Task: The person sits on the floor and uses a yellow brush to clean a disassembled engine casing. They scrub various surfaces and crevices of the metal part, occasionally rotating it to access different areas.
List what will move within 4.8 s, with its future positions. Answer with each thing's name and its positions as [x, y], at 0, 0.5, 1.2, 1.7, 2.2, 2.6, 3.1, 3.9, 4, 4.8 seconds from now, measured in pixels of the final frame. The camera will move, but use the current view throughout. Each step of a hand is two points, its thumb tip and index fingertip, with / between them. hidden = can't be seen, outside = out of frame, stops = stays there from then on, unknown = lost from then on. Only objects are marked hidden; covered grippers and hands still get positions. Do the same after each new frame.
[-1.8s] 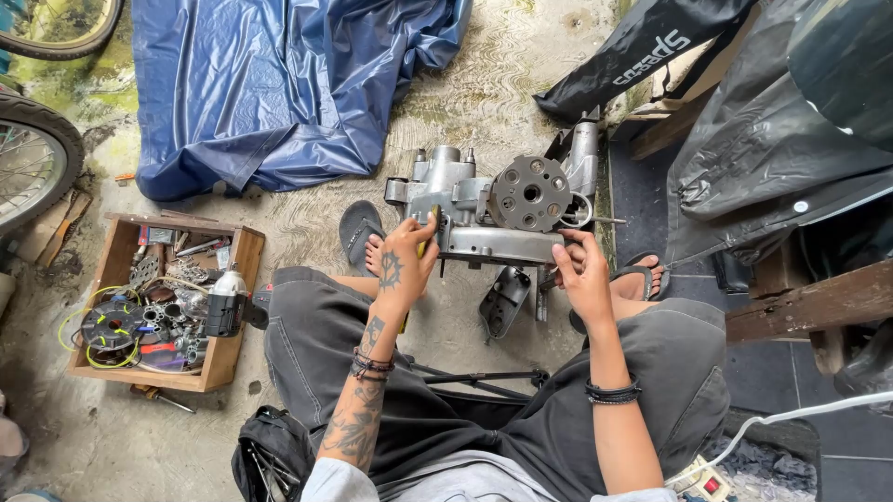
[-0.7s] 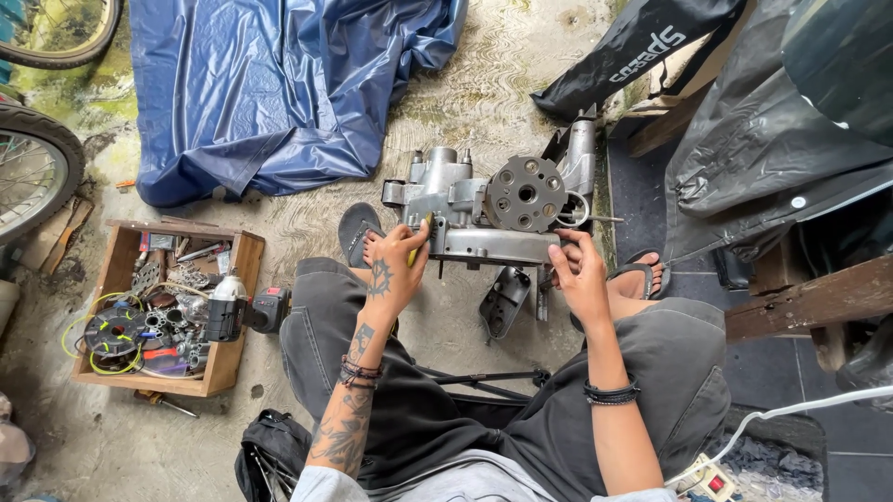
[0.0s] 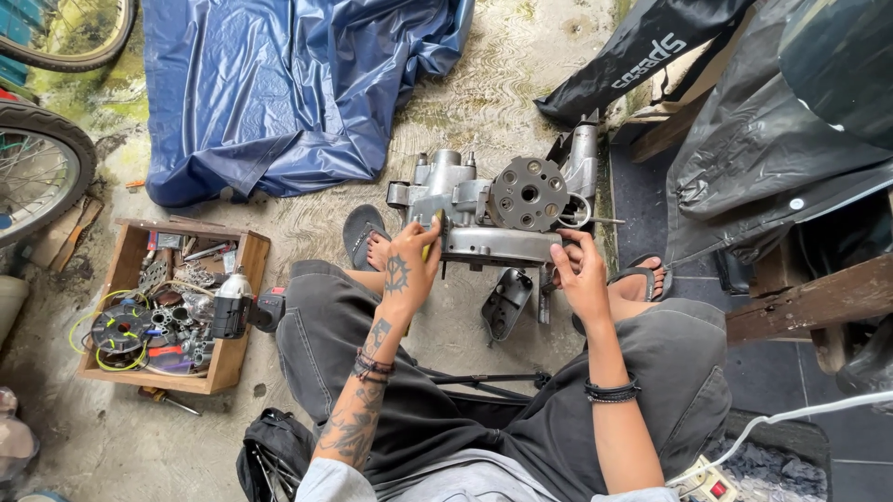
yellow-handled wire brush: [421, 269] [420, 266] [418, 258] [422, 264] [420, 260] [420, 264] [415, 271] [403, 285] [402, 286] [395, 285]
left hand: [435, 239]/[440, 223] [435, 236]/[441, 219] [433, 225]/[440, 210] [436, 232]/[443, 216] [438, 231]/[443, 214] [435, 233]/[443, 218] [430, 242]/[436, 226] [415, 258]/[419, 241] stops

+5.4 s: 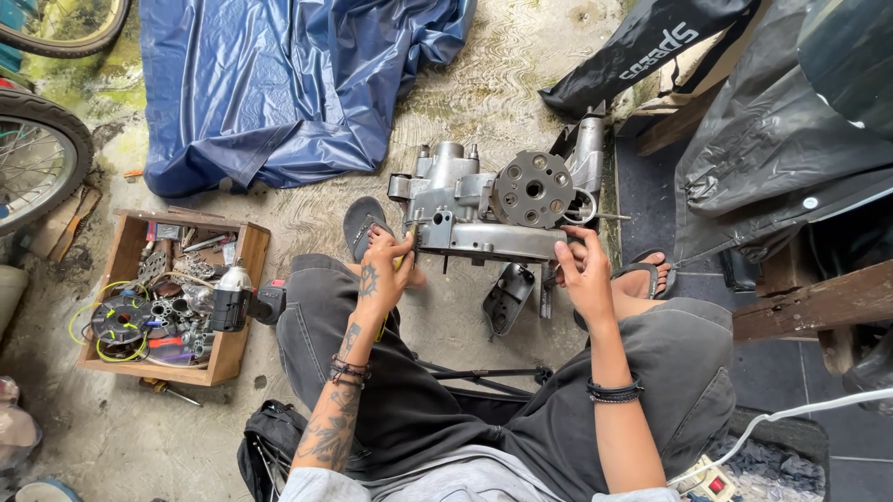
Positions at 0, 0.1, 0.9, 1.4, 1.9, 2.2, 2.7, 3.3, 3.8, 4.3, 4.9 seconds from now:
yellow-handled wire brush: [395, 279] [394, 278] [398, 281] [399, 281] [400, 281] [400, 271] [402, 272] [406, 276] [412, 263] [417, 258] [415, 266]
left hand: [411, 254]/[415, 238] [412, 249]/[417, 233] [413, 254]/[417, 234] [418, 255]/[423, 235] [418, 255]/[421, 235] [419, 241]/[420, 223] [420, 242]/[418, 223] [418, 243]/[413, 225] [432, 235]/[438, 219] [434, 232]/[441, 217] [430, 238]/[438, 221]

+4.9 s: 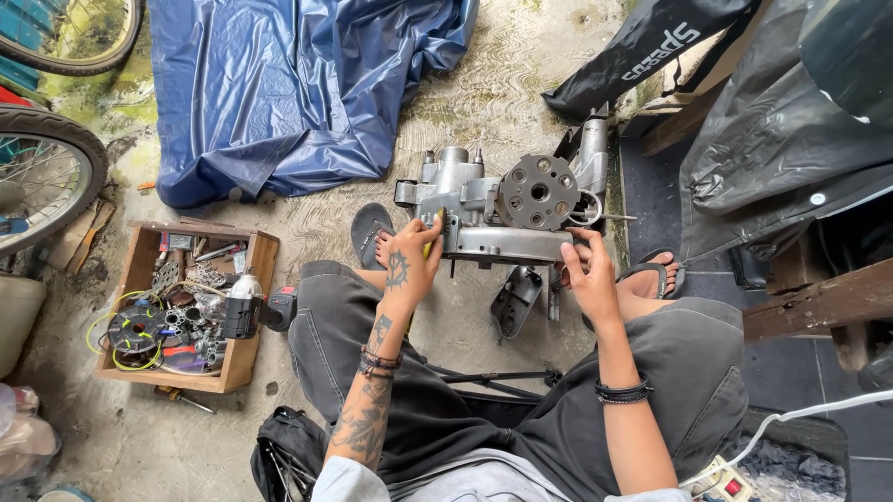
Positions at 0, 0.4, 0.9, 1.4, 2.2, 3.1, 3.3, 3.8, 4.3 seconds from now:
yellow-handled wire brush: [423, 268] [422, 287] [419, 291] [420, 284] [413, 279] [423, 281] [421, 266] [427, 259] [408, 278]
left hand: [437, 240]/[444, 223] [438, 260]/[446, 243] [435, 263]/[442, 245] [436, 260]/[440, 242] [429, 250]/[434, 234] [440, 258]/[447, 240] [437, 238]/[444, 221] [445, 237]/[452, 218] [424, 254]/[429, 237]

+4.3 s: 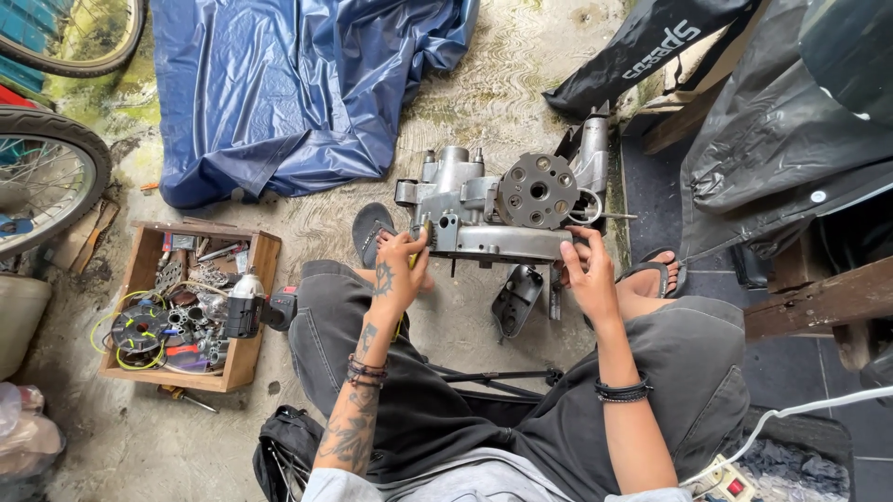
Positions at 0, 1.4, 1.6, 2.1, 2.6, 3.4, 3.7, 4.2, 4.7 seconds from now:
yellow-handled wire brush: [409, 278] [485, 209] [512, 210] [580, 227] [572, 223] [605, 248] [619, 251] [613, 249] [583, 231]
left hand: [425, 254]/[429, 237] [509, 202]/[482, 134] [527, 203]/[511, 140] [479, 182]/[488, 169] [480, 179]/[481, 201] [476, 181]/[478, 207] [475, 183]/[481, 204] stops
right hand: [568, 244]/[568, 231] [536, 256]/[544, 241] [512, 234]/[525, 213] [570, 218]/[557, 229] [515, 220]/[548, 227] [547, 234]/[580, 246] [566, 238]/[597, 249] [559, 235]/[591, 247] [527, 220]/[560, 229]

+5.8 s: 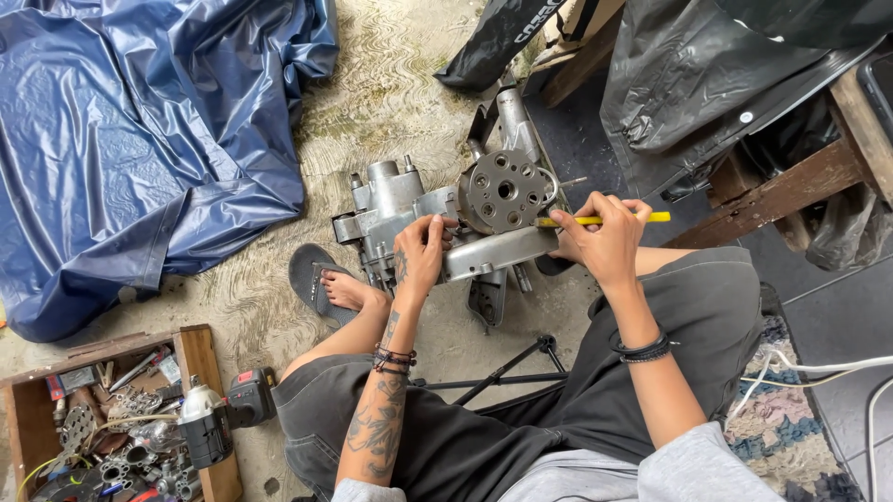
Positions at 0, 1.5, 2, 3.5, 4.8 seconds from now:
yellow-handled wire brush: [601, 220] [542, 229] [496, 228] [461, 210] [482, 209]
left hand: [438, 215]/[457, 223] [432, 214]/[453, 222] [422, 212]/[444, 216] [406, 217]/[427, 220] [407, 216]/[432, 216]
right hand: [551, 213]/[581, 222] [478, 251]/[514, 242] [444, 260]/[472, 247] [439, 216]/[439, 224] [459, 219]/[458, 223]

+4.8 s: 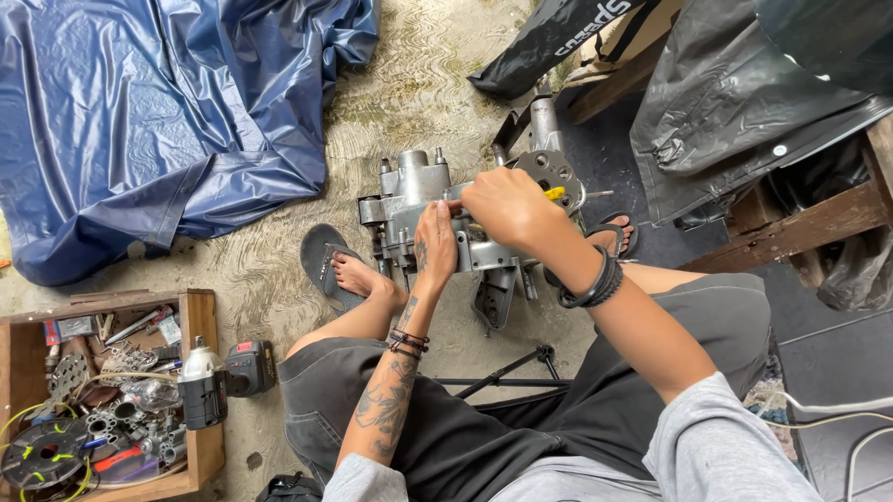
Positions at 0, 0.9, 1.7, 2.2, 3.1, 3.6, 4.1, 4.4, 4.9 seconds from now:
yellow-handled wire brush: [513, 204] [530, 234] [637, 281] [625, 246] [610, 245] [608, 241] [635, 239] [635, 231] [662, 270]
right hand: [490, 211]/[488, 215] [509, 232]/[496, 230] [621, 272]/[605, 259] [609, 238]/[591, 239] [575, 238]/[577, 244] [572, 235]/[574, 241] [608, 231]/[607, 236] [607, 221]/[605, 228] [626, 255]/[627, 256]

